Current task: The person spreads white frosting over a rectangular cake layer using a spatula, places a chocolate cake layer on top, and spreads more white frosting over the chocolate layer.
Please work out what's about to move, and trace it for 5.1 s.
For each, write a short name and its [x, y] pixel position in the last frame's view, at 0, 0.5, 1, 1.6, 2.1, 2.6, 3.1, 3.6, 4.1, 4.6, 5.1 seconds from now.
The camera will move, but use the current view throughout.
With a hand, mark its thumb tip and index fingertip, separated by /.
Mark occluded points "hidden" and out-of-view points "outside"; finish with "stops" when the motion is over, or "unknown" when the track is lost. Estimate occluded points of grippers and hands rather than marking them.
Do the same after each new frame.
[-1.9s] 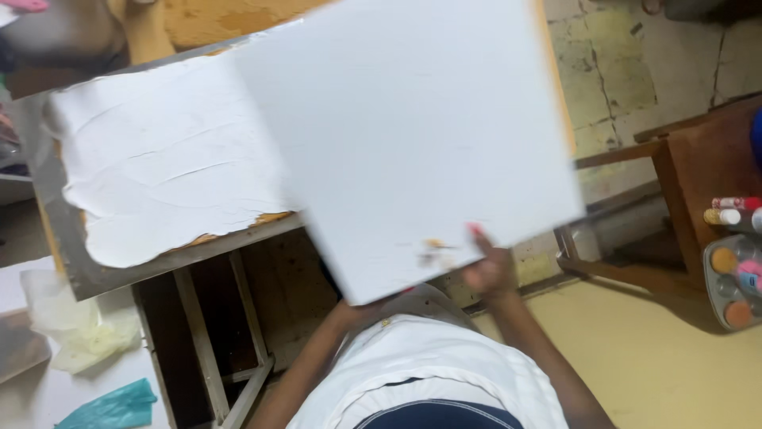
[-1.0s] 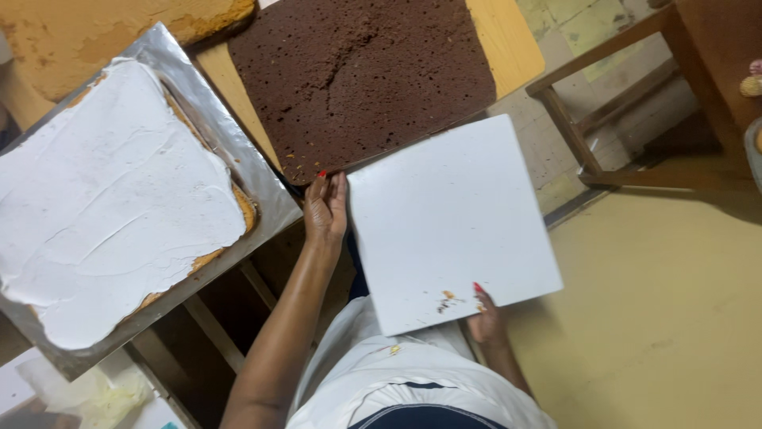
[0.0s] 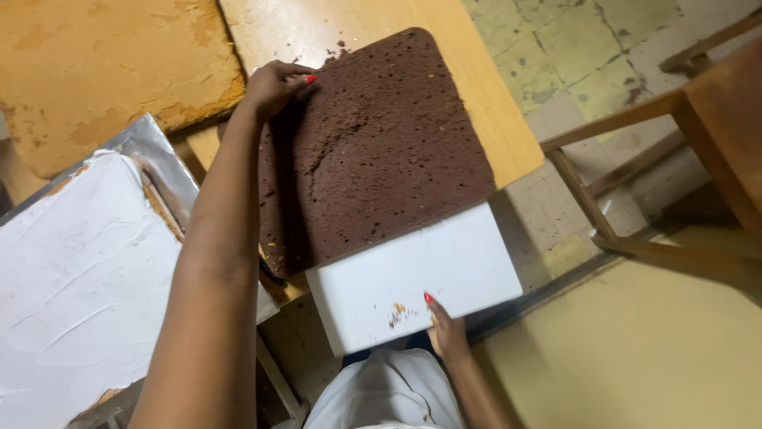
white square cake board: [414, 272] [462, 269] [338, 335] outside outside outside outside outside outside [408, 206] [411, 145]
chocolate cake layer: [363, 149] [425, 162] [233, 237] [74, 318] [59, 312] [65, 291] [34, 301] [116, 320] [67, 345] [59, 313] [87, 291]
left hand: [313, 81]/[312, 75] [363, 91]/[359, 79] [255, 401]/[200, 308] outside outside outside/[11, 390] [39, 409]/[49, 370] [107, 388]/[108, 364] outside outside [89, 183]/[57, 155]
right hand: [425, 307]/[426, 291] [481, 264]/[476, 253] unknown

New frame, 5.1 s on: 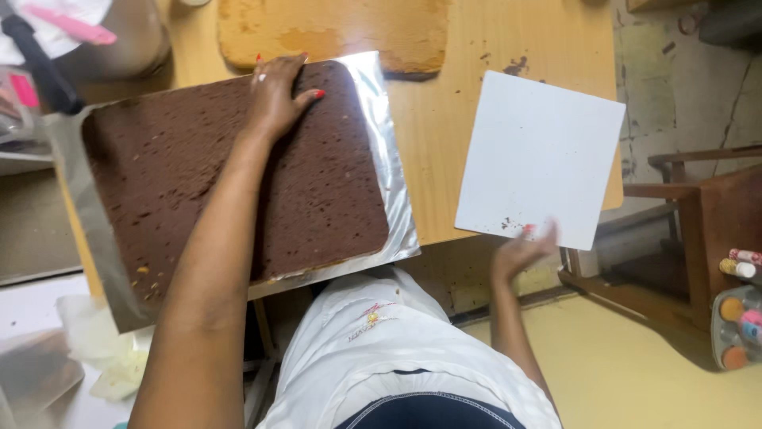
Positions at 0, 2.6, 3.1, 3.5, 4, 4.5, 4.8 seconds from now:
chocolate cake layer: [232, 181] [283, 167] [267, 168] [266, 169] [255, 179] [250, 189] [250, 189]
right hand: [527, 228]/[549, 224] [247, 305]/[228, 300] [285, 305]/[266, 295] [302, 294]/[279, 289] [368, 232]/[354, 205] [414, 194]/[411, 155] [272, 110]/[262, 66]

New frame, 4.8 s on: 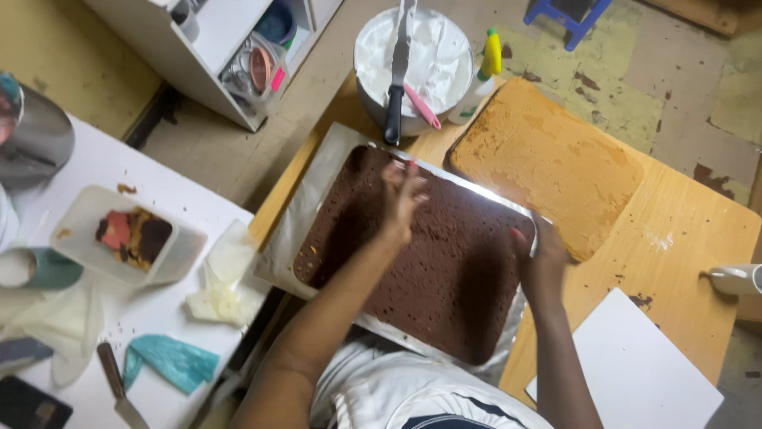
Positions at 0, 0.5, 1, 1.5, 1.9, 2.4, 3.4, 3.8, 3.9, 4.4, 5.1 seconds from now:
long metal icing spatula with black handle: [398, 77] [318, 18] [310, 1] [272, 22] [237, 67] [223, 53] [228, 67] [260, 110] [320, 141] [464, 290] [487, 305]
pink-handled spatula: [420, 105] [414, 93] [445, 121] [431, 138] [484, 278] [453, 91] [470, 278] [440, 131] [439, 121] stops
left hand: [419, 165]/[405, 161] [350, 128]/[355, 131] [356, 101]/[364, 97] [308, 144]/[312, 134] [272, 183]/[277, 180] [270, 189]/[276, 188] [271, 203]/[278, 207] [299, 250]/[319, 220] [340, 271]/[349, 245] [362, 281]/[366, 266] [277, 255]/[275, 239]
right hand: [508, 228]/[530, 205] [401, 87]/[416, 84] [443, 115]/[439, 115] [422, 171]/[430, 149] [464, 308]/[461, 290] [469, 111]/[464, 102] [492, 308]/[487, 290] [438, 172]/[457, 146] [396, 202]/[419, 179] [457, 343]/[477, 317] [482, 332]/[486, 315]

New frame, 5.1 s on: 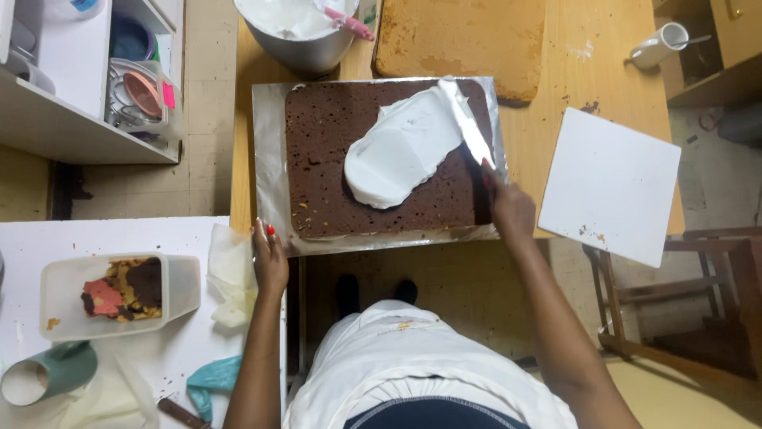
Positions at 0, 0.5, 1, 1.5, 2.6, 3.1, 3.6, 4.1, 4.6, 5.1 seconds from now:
long metal icing spatula with black handle: [473, 137] [412, 178] [445, 197] [480, 196] [390, 183] [399, 158] [470, 166] [338, 167] [382, 152] [380, 196]
left hand: [270, 228]/[259, 219] [299, 255]/[259, 225] [299, 261]/[265, 224] [298, 261]/[267, 226] stops
right hand: [479, 185]/[475, 171] [421, 238]/[414, 218] [452, 261]/[446, 236] [483, 257]/[477, 236] [413, 241]/[404, 221] [420, 229]/[421, 189] [468, 212]/[469, 194] [362, 206]/[354, 190] [412, 195]/[401, 175] [409, 235]/[407, 223]

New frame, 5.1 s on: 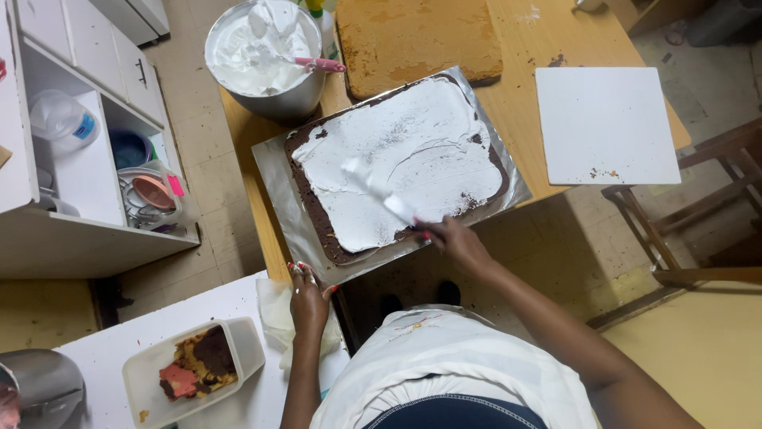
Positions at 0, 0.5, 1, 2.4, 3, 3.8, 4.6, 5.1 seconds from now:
long metal icing spatula with black handle: [393, 205] [388, 214] [450, 177] [255, 190] [258, 194] [410, 149] [486, 146] [389, 232]
pink-handled spatula: [312, 62] [312, 62] [312, 62] [319, 89] [385, 84] [301, 70] stops
left hand: [334, 291]/[303, 269] [334, 289]/[304, 266] [349, 275]/[337, 256] [299, 249]/[302, 240] [302, 259]/[305, 249] [315, 247]/[316, 236] [297, 258]/[289, 256] [301, 257]/[291, 258]
right hand: [431, 231]/[425, 221] [415, 254]/[415, 243] [461, 237]/[462, 216] [334, 88]/[323, 81] [408, 102]/[396, 82] [437, 205]/[431, 177] [504, 202]/[497, 184] [435, 268]/[425, 252]

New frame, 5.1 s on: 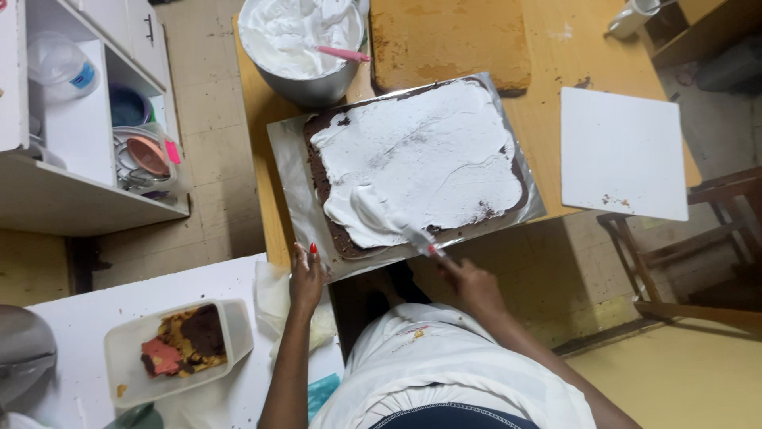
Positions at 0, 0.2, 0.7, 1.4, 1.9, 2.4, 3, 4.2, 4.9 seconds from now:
long metal icing spatula with black handle: [407, 230] [416, 214] [367, 235] [507, 189] [515, 200] [398, 199] [406, 223] [482, 125] [373, 151]
left hand: [313, 245]/[299, 244] [310, 250]/[299, 248] [317, 259]/[304, 257] [321, 258]/[305, 259] [318, 263]/[304, 262] stops
right hand: [450, 273]/[441, 256] [438, 269]/[432, 250] [413, 284]/[400, 263] [509, 248]/[509, 232] [529, 260]/[530, 245] [416, 246]/[412, 232] [454, 231]/[430, 221] [488, 163]/[488, 153] [398, 188]/[386, 169]

